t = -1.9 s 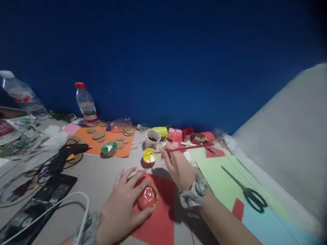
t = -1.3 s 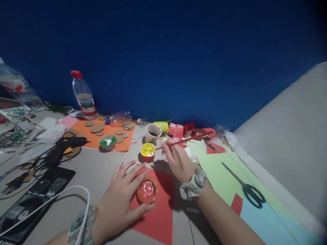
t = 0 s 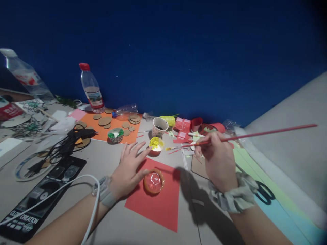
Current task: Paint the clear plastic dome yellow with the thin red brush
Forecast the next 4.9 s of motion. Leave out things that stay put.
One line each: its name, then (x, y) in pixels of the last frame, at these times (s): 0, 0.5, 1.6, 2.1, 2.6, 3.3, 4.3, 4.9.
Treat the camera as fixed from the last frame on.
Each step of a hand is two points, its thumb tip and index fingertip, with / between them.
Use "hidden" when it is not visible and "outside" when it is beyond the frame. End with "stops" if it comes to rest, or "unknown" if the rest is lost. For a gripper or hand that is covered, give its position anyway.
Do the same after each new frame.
thin red paintbrush: (235, 138) (218, 172) (207, 169) (209, 169) (209, 173) (208, 172) (208, 173) (201, 178)
red square paper sheet: (154, 193) (154, 193) (154, 193) (155, 189) (153, 189) (152, 190) (150, 190) (147, 192)
left hand: (149, 169)/(151, 148) (148, 179)/(158, 173) (152, 180)/(154, 168) (151, 179)/(155, 168) (148, 175)/(156, 168) (147, 175)/(156, 169) (148, 176)/(157, 174) (154, 179)/(154, 170)
right hand: (209, 132)/(203, 143) (209, 163)/(205, 173) (198, 162)/(198, 174) (199, 162)/(199, 173) (198, 167)/(197, 177) (199, 165)/(198, 176) (201, 166)/(196, 174) (185, 177)/(189, 182)

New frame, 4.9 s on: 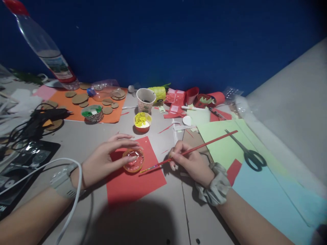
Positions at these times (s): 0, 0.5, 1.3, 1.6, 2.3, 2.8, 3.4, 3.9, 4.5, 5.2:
thin red paintbrush: (189, 151) (188, 152) (189, 148) (190, 147) (196, 144) (197, 146) (197, 146) (191, 153) (200, 153) (201, 149)
right hand: (171, 152)/(176, 157) (169, 152)/(174, 157) (172, 148)/(177, 155) (173, 146)/(177, 153) (177, 142)/(179, 149) (176, 146)/(180, 153) (177, 146)/(180, 153) (171, 153)/(175, 160) (174, 149)/(179, 158) (175, 147)/(179, 155)

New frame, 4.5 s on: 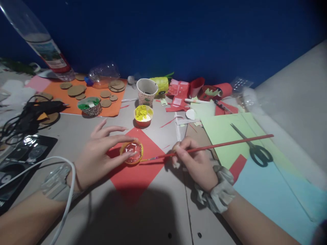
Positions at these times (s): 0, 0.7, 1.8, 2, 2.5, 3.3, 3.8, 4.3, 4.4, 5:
thin red paintbrush: (205, 148) (207, 144) (200, 148) (228, 137) (202, 174) (179, 197) (179, 193) (176, 196) (180, 189) (180, 195)
red square paper sheet: (134, 161) (135, 161) (133, 161) (133, 162) (132, 168) (134, 163) stops
left hand: (131, 149)/(133, 141) (131, 149)/(132, 140) (132, 150)/(132, 141) (130, 152)/(135, 143) (126, 206)/(129, 158) (127, 208)/(138, 151) (131, 207)/(138, 151) (129, 210)/(139, 150) (131, 207)/(139, 150) (129, 203)/(138, 149)
right hand: (176, 144)/(181, 153) (178, 142)/(182, 150) (175, 145)/(178, 153) (204, 128)/(196, 137) (179, 158)/(171, 146) (157, 190)/(152, 187) (160, 183)/(153, 181) (157, 187)/(151, 186) (160, 177)/(156, 178) (159, 184)/(150, 183)

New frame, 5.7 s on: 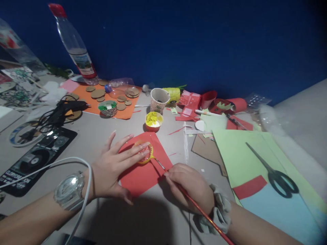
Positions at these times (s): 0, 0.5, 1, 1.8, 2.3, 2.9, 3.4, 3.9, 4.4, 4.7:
thin red paintbrush: (190, 199) (192, 202) (199, 201) (206, 200) (219, 196) (228, 196) (234, 196) (235, 194) (234, 195) (238, 194)
clear plastic dome: (143, 152) (144, 152) (143, 152) (143, 152) (143, 152) (144, 156) (147, 159) (147, 157) (146, 160) (144, 161)
red square paper sheet: (141, 162) (142, 162) (142, 162) (142, 162) (142, 162) (142, 165) (144, 169) (146, 167) (143, 169) (141, 168)
left hand: (135, 202)/(147, 151) (134, 201)/(147, 151) (132, 202)/(146, 152) (132, 200)/(146, 152) (132, 205)/(146, 153) (125, 203)/(146, 155) (129, 194)/(149, 156) (149, 196)/(151, 157) (135, 196)/(147, 160) (127, 194)/(145, 160)
right hand: (167, 179)/(162, 182) (169, 184)/(163, 186) (170, 181)/(166, 183) (171, 175)/(168, 177) (178, 168)/(173, 176) (178, 168)/(173, 176) (185, 158)/(180, 164) (185, 159)/(180, 164) (183, 164)/(179, 164) (183, 164)/(188, 165)

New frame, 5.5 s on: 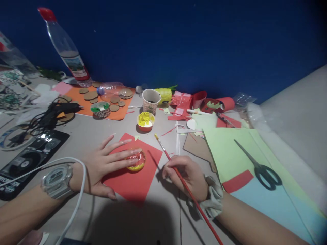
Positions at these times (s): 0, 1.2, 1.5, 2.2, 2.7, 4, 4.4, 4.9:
thin red paintbrush: (189, 192) (197, 168) (202, 161) (209, 160) (204, 162) (204, 164) (211, 187) (211, 189)
clear plastic dome: (135, 160) (135, 159) (132, 156) (129, 151) (129, 152) (129, 152) (130, 156) (129, 156)
red square paper sheet: (132, 167) (133, 166) (129, 164) (126, 159) (126, 159) (126, 159) (126, 163) (126, 163)
left hand: (118, 199)/(136, 159) (118, 196)/(136, 159) (112, 194)/(129, 158) (113, 191)/(126, 148) (114, 191)/(127, 148) (114, 191)/(128, 149) (112, 194)/(128, 152) (113, 196)/(129, 152)
right hand: (167, 169)/(166, 166) (173, 154)/(174, 157) (180, 148)/(178, 147) (181, 154)/(176, 158) (179, 156)/(173, 162) (181, 156)/(174, 161) (186, 181)/(175, 175) (181, 183)/(170, 177)

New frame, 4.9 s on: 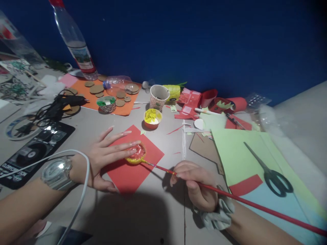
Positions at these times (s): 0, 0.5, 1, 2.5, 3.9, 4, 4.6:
thin red paintbrush: (225, 193) (223, 195) (223, 192) (224, 182) (226, 162) stops
left hand: (118, 192)/(135, 149) (119, 190)/(136, 150) (119, 190)/(135, 151) (119, 190)/(136, 150) (117, 190)/(134, 149) (118, 188)/(134, 149) (137, 186)/(139, 148)
right hand: (189, 185)/(179, 177) (189, 185)/(179, 180) (189, 185)/(179, 177) (197, 176)/(187, 171) (198, 152)/(191, 161) (199, 151)/(191, 160) (198, 150)/(191, 157)

